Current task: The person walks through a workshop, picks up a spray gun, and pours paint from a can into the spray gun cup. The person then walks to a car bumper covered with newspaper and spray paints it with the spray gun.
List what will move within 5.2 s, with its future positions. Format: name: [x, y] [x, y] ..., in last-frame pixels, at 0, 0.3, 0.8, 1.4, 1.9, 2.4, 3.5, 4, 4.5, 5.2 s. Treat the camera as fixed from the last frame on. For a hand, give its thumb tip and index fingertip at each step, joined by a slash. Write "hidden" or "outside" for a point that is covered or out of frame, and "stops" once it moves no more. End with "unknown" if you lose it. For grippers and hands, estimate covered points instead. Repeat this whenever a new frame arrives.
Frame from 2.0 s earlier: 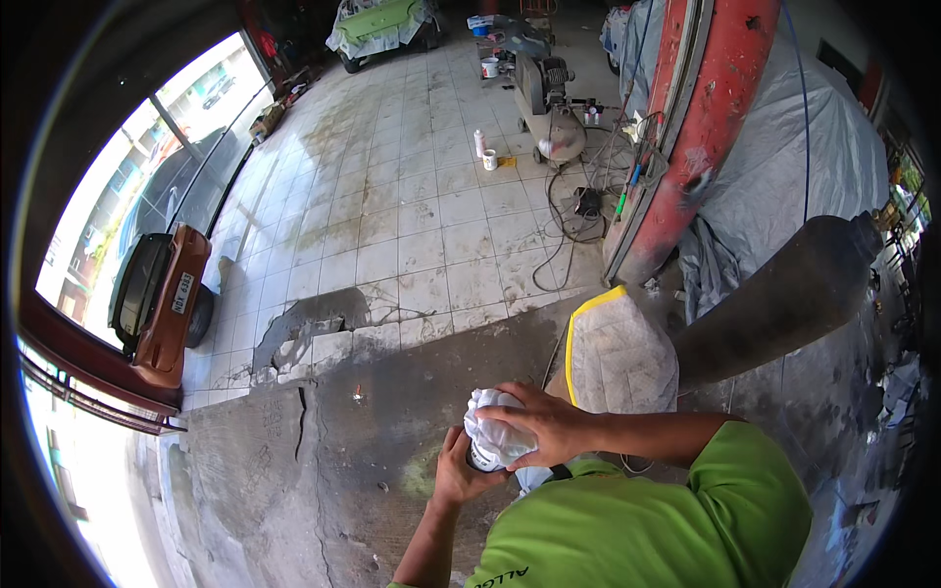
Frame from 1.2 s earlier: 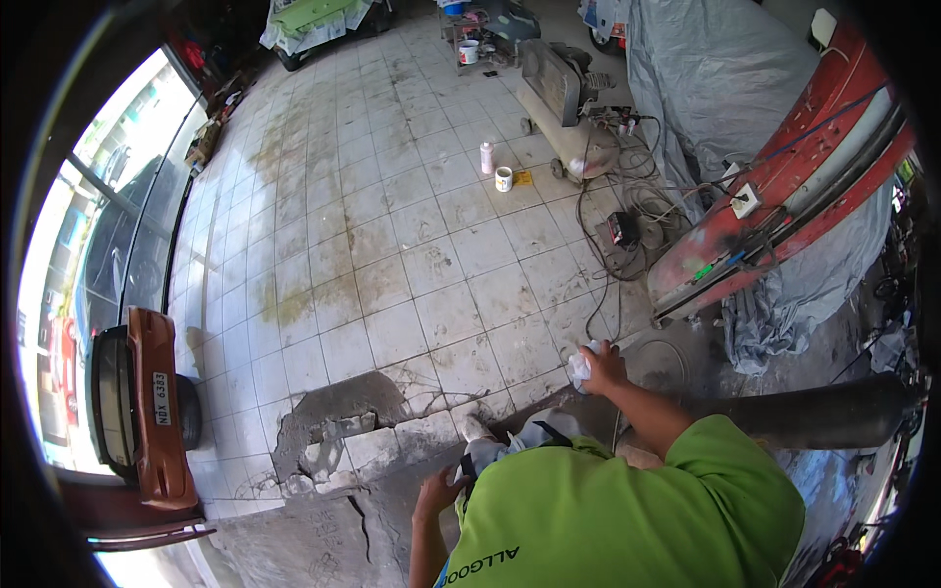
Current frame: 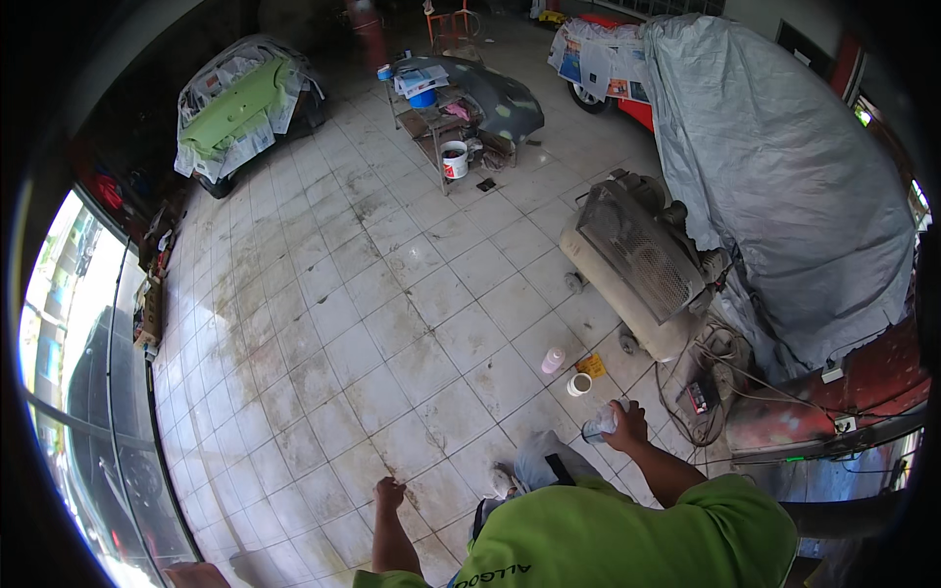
white spray can with rag: [603, 425] [584, 398] [434, 185] [418, 104] [440, 112] hidden hidden hidden hidden hidden
left hand: [405, 484]/[394, 479] [374, 343]/[376, 351] [349, 363]/[350, 373] [318, 185]/[317, 188] [312, 181]/[310, 188] [353, 71]/[354, 70] [342, 68]/[341, 71] [361, 66]/[359, 69] [395, 38]/[394, 40] [409, 25]/[408, 26]
right hand: [605, 435]/[613, 403] [585, 411]/[588, 384] [438, 189]/[445, 167] [420, 106]/[427, 93] [434, 114]/[458, 101] [460, 45]/[466, 41] [411, 20]/[413, 19] [439, 5]/[441, 5] [439, 15]/[441, 15] [453, 30]/[452, 30]

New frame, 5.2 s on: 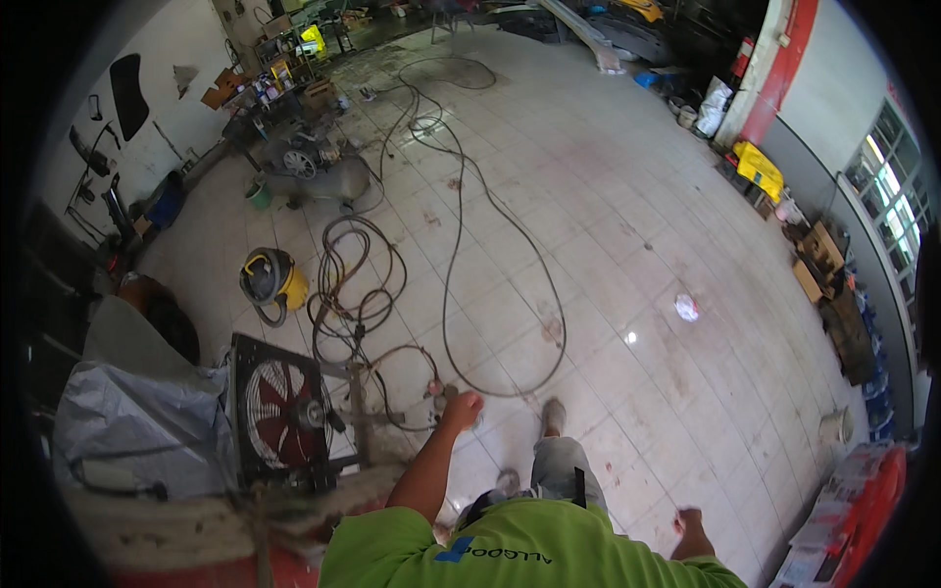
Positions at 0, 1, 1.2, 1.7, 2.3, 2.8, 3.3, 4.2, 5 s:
left hand: [486, 401]/[478, 400] [419, 172]/[416, 178] [427, 109]/[425, 116] [355, 182]/[353, 185] [352, 83]/[351, 90] [335, 102]/[336, 104] [318, 83]/[318, 88] [288, 78]/[290, 79] [278, 81]/[281, 81]
right hand: [670, 514]/[669, 523] [543, 218]/[550, 225] [540, 198]/[546, 205] [420, 58]/[422, 62] [454, 94]/[455, 94] [377, 51]/[378, 53] [381, 68]/[384, 69] [305, 63]/[305, 64] [288, 66]/[289, 67]

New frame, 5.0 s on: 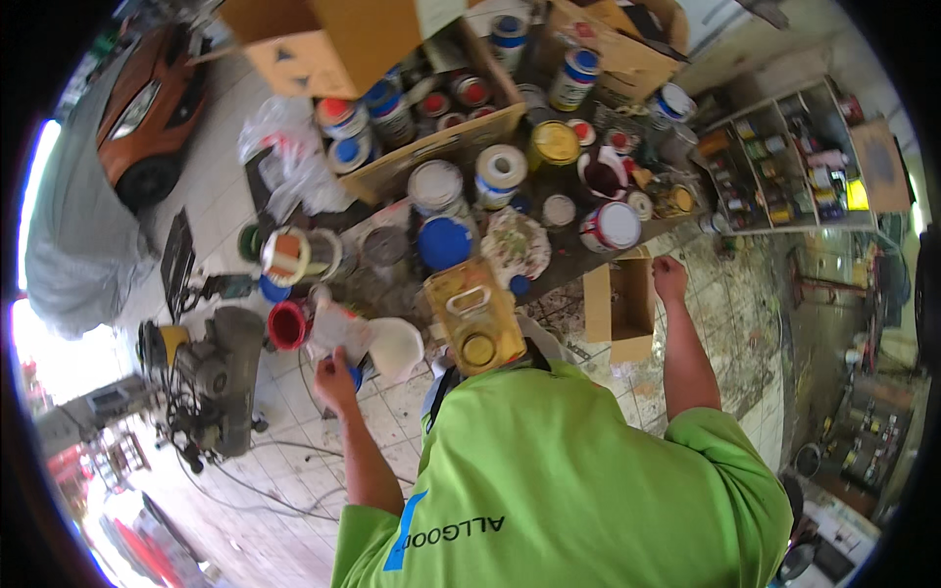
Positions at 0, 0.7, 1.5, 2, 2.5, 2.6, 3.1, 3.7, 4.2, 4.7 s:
metal spray gun with cup: [676, 147] [683, 160] [741, 175] [736, 226] [491, 427] [469, 425] [476, 445] [644, 393] [695, 339] [702, 359]
round metal spray gun cup lid: hidden hidden [767, 161] [770, 185] [552, 328] [506, 355] [484, 403] [652, 336] [738, 286] [789, 263]
can of black paint: [353, 378] [340, 380] [332, 398] [335, 372] stops
blue plastic can lid: [351, 378] [340, 378] [327, 403] [331, 375] stops
left hand: [336, 350]/[336, 367] [356, 389]/[311, 362] [347, 413]/[301, 400] [351, 383]/[306, 362] [378, 391]/[376, 376] [417, 406]/[430, 394] [442, 407]/[443, 396] [459, 330]/[460, 322] [516, 356]/[524, 357] [614, 374]/[617, 368]
right hand: [657, 258]/[658, 258] [682, 189]/[687, 175] [732, 197]/[741, 192] [715, 252]/[729, 247] [505, 433]/[501, 407] [480, 454]/[470, 431] [483, 470]/[464, 447] [581, 410]/[593, 378] [655, 380]/[657, 328] [707, 400]/[703, 337]

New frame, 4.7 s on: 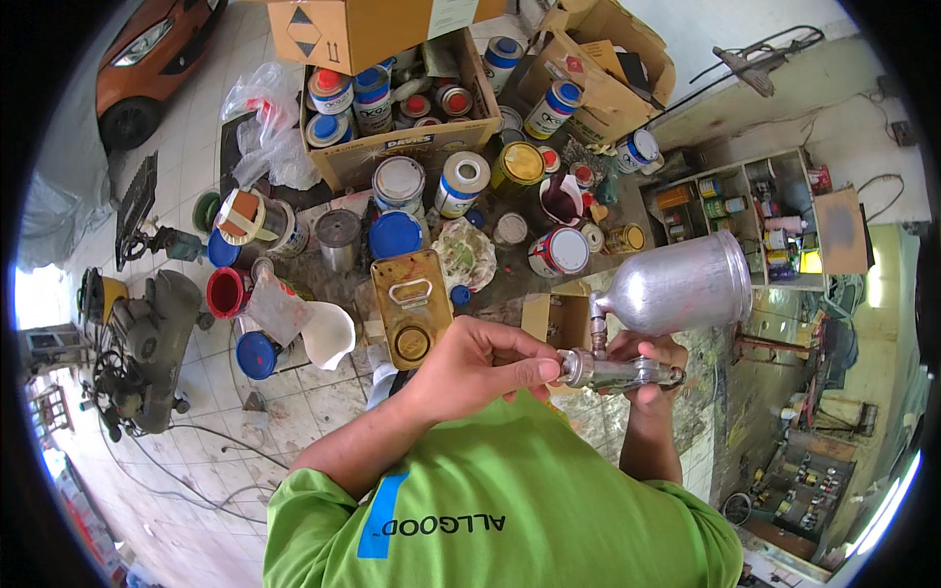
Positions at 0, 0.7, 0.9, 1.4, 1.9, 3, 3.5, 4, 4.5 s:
metal spray gun with cup: [654, 320] [638, 295] [614, 288] [417, 330] [258, 433] [232, 428] [221, 425] [220, 393] [209, 395]
round metal spray gun cup lid: [737, 276] [733, 234] [712, 227] [500, 230] [250, 411] [209, 439] [195, 442] [264, 304] [280, 306]
left hand: [553, 368]/[556, 366] [537, 371]/[542, 370] [511, 346]/[516, 345] [345, 397]/[352, 377] [259, 432]/[243, 408] [231, 439]/[209, 395] [215, 435]/[215, 392] [212, 418]/[208, 370] [209, 424]/[193, 384]
right hand: [647, 408]/[646, 343] [642, 396]/[634, 333] [615, 383]/[612, 314] [415, 426]/[396, 364] [310, 490]/[268, 472] [210, 459]/[187, 439] [195, 460]/[174, 445] [251, 315]/[249, 286] [273, 393]/[260, 362]

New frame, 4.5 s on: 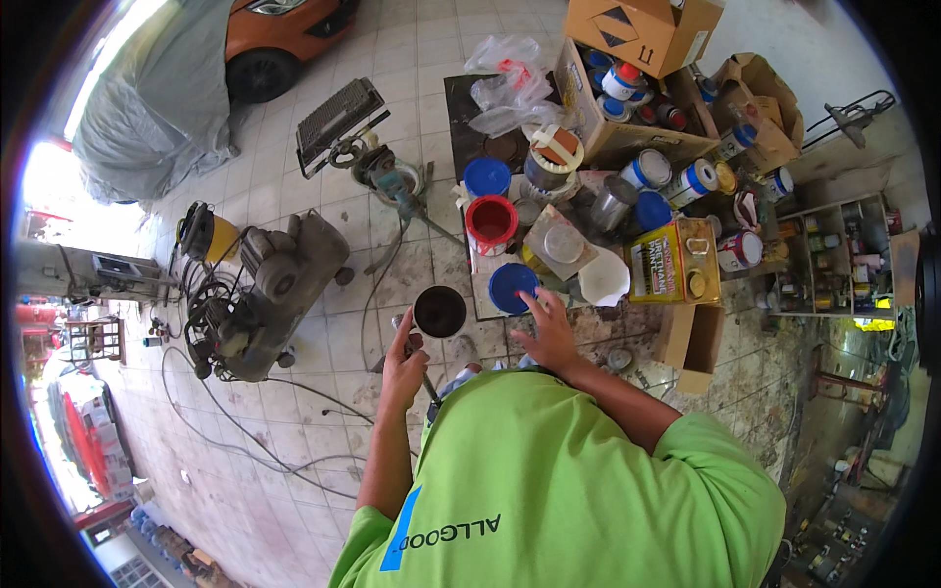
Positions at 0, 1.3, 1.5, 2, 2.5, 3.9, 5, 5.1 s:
metal spray gun with cup: [434, 323] [413, 307] [416, 306] [406, 311] [407, 319] [392, 331] [450, 319] [452, 322]
can of black paint: [513, 290] [513, 290] [513, 290] [513, 290] [513, 290] [508, 298] [468, 311] [462, 317]
blue plastic can lid: [513, 288] [499, 292] [499, 288] [514, 292] [578, 241] [563, 234] stops
left hand: [424, 357]/[411, 310] [412, 344]/[403, 308] [416, 343]/[409, 308] [406, 350]/[396, 312] [407, 354]/[394, 319] [384, 367]/[373, 326] [426, 357]/[428, 301] [426, 359]/[430, 303]
right hand: [518, 330]/[522, 293] [504, 323]/[501, 264] [496, 313]/[495, 258] [496, 311]/[520, 279] [612, 229]/[589, 223] [496, 327]/[533, 279] [505, 327]/[479, 271] [502, 330]/[477, 275]

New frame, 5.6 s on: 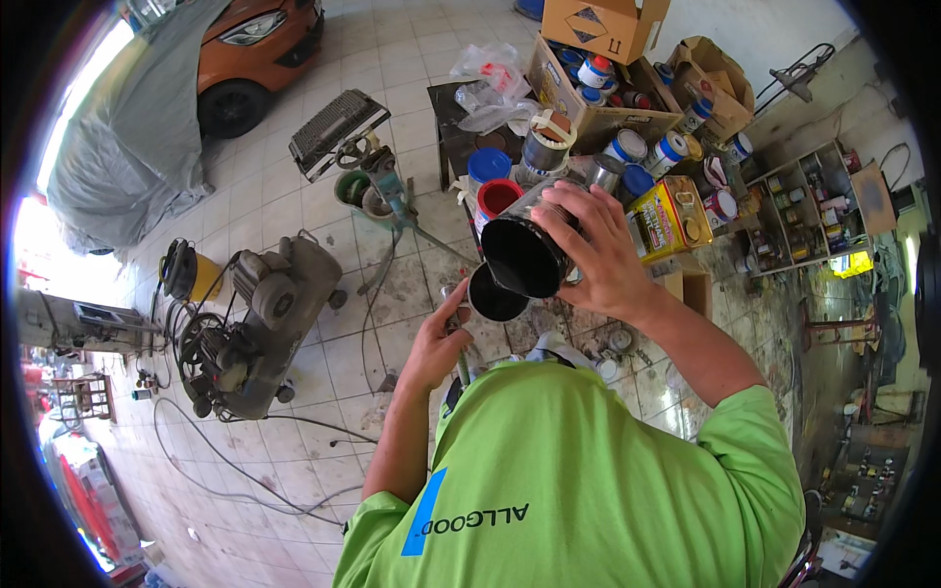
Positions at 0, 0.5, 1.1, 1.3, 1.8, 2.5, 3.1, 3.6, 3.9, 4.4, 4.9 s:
metal spray gun with cup: [490, 301] [488, 302] [448, 300] [442, 308] [458, 291] [436, 309] [430, 320] [459, 321] [520, 297] [616, 259] [645, 252]
can of black paint: [531, 248] [545, 250] [520, 262] stops
blue plastic can lid: [571, 204] [571, 204] [571, 204] [571, 204] [554, 207] [531, 257] [510, 261] [521, 256] [540, 258] stops
yellow rectangular thinner can: [669, 216] [669, 216] [669, 216] [669, 216] [669, 216] [669, 216] [669, 216] [669, 216] [669, 216] [708, 214] [777, 199]
left hand: [468, 339]/[466, 283] [465, 340]/[464, 291] [438, 339]/[428, 301] [436, 347]/[426, 309] [460, 330]/[448, 295] [429, 349]/[421, 311] [423, 360]/[418, 324] [454, 356]/[454, 325] [515, 334]/[505, 296] [604, 298]/[591, 252] [630, 284]/[618, 247]
right hand: [553, 281]/[538, 212] [549, 290]/[567, 212] [512, 288]/[544, 247] [525, 294]/[548, 259] [557, 236]/[540, 185] [522, 280]/[543, 260] [498, 272]/[500, 241] [515, 274]/[518, 244] [653, 274]/[688, 272] [707, 250]/[741, 226] [771, 252]/[781, 216]

